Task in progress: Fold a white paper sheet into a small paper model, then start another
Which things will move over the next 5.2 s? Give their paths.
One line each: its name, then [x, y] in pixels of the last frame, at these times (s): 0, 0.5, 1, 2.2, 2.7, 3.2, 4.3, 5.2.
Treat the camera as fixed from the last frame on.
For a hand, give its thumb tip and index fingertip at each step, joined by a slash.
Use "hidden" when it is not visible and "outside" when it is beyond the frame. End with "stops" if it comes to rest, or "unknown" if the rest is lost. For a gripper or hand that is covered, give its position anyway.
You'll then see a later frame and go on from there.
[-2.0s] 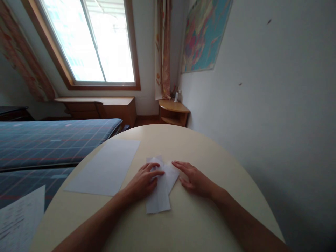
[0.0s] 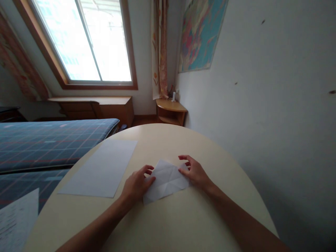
folded white paper: [166, 181] [163, 182] [165, 172] [158, 168] [158, 169] [158, 171] [159, 168] [158, 168]
left hand: [152, 177]/[153, 170] [154, 182]/[165, 176] [154, 184]/[166, 178] [155, 175]/[159, 165] [156, 177]/[155, 162] [153, 174]/[155, 161] [160, 182]/[163, 168] [161, 183]/[168, 175]
right hand: [180, 169]/[179, 158] [169, 178]/[167, 170] [168, 181]/[164, 173] [172, 186]/[170, 176] [158, 196]/[160, 171] [160, 196]/[159, 172] [176, 187]/[169, 176] [176, 181]/[173, 181]

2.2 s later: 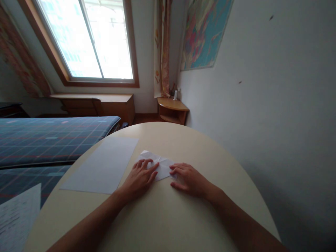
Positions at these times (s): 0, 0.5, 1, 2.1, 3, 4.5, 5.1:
left hand: [156, 174]/[160, 164] [157, 176]/[156, 161] [154, 172]/[156, 159] [161, 181]/[164, 167] [162, 181]/[169, 174] [156, 179]/[164, 180] [155, 183]/[163, 182]
right hand: [172, 185]/[171, 175] [159, 195]/[161, 170] [161, 195]/[160, 170] [177, 186]/[170, 175] [177, 181]/[174, 180] [170, 191]/[164, 181] [169, 193]/[166, 183]

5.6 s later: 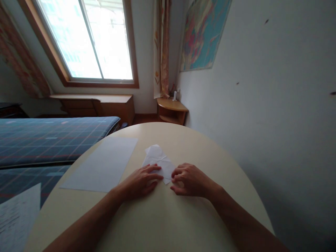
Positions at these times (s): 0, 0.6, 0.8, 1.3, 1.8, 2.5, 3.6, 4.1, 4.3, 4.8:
folded white paper: [160, 164] [158, 163] [157, 162] [158, 162] [158, 163] [158, 169] [165, 195] [165, 199] [165, 199] [167, 198]
left hand: [155, 183]/[163, 181] [158, 186]/[167, 177] [159, 184]/[167, 178] [158, 181]/[162, 181] [155, 182]/[160, 179] [152, 170]/[153, 164] [155, 176]/[160, 165] [154, 179]/[163, 167] [154, 179]/[162, 168] [156, 178]/[161, 169]
right hand: [172, 188]/[175, 186] [168, 185]/[166, 176] [169, 181]/[168, 178] [171, 181]/[168, 179] [173, 180]/[171, 179] [173, 185]/[176, 187] [166, 192]/[161, 187] [164, 195]/[161, 173] [161, 195]/[160, 170] [161, 192]/[162, 169]

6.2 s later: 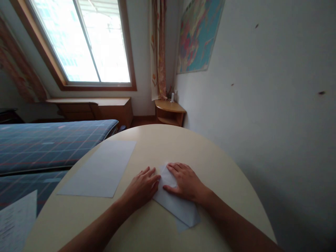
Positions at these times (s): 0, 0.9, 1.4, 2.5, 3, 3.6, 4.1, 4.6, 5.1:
folded white paper: [173, 195] [175, 195] [176, 194] [155, 166] stops
left hand: [157, 182]/[161, 180] [157, 184]/[162, 181] [156, 187]/[158, 190] [155, 178]/[160, 176] [156, 178]/[161, 177] [156, 180]/[162, 180] [156, 180]/[164, 179] [159, 187]/[167, 180] [161, 191]/[168, 179]
right hand: [164, 188]/[166, 167] [166, 183]/[169, 164] [167, 183]/[169, 164] [167, 185]/[165, 180] [170, 179]/[169, 180] [166, 176]/[167, 177] [166, 174]/[168, 175] [167, 173]/[169, 175] [170, 173]/[168, 173]

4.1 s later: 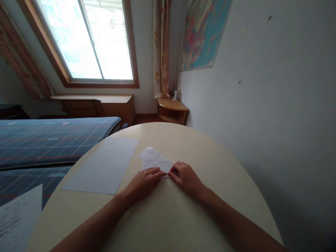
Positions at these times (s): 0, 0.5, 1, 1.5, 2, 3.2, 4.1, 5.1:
folded white paper: [158, 162] [158, 162] [158, 162] [151, 168] [153, 169] [154, 170] [154, 170] [165, 200]
left hand: [159, 178]/[167, 177] [162, 186]/[170, 179] [164, 189]/[171, 178] [168, 190]/[172, 172] [168, 197]/[174, 177] [166, 197]/[176, 177] [166, 198]/[176, 179] [165, 190]/[174, 178]
right hand: [169, 173]/[171, 174] [170, 172]/[172, 174] [173, 172]/[171, 172] [172, 180]/[168, 171] [174, 173]/[173, 170] [174, 173]/[174, 170] [179, 168]/[179, 159] [172, 180]/[168, 173]

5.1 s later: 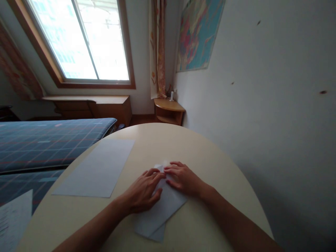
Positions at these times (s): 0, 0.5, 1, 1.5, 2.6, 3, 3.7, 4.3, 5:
folded white paper: [160, 202] [162, 203] [158, 194] [154, 191] [167, 167] [167, 168] [168, 167] stops
left hand: [160, 191]/[169, 179] [156, 192]/[167, 175] [158, 188]/[160, 167] [156, 184]/[160, 168] [158, 187]/[162, 186] [154, 186]/[160, 181] [153, 182]/[159, 181] [157, 181]/[159, 182] [154, 183]/[161, 181]
right hand: [168, 181]/[163, 173] [168, 180]/[163, 167] [168, 185]/[163, 180] [160, 196]/[159, 169] [170, 177]/[174, 159] [170, 177]/[172, 160] [168, 180]/[163, 178] [165, 182]/[165, 182] [165, 178]/[165, 178]

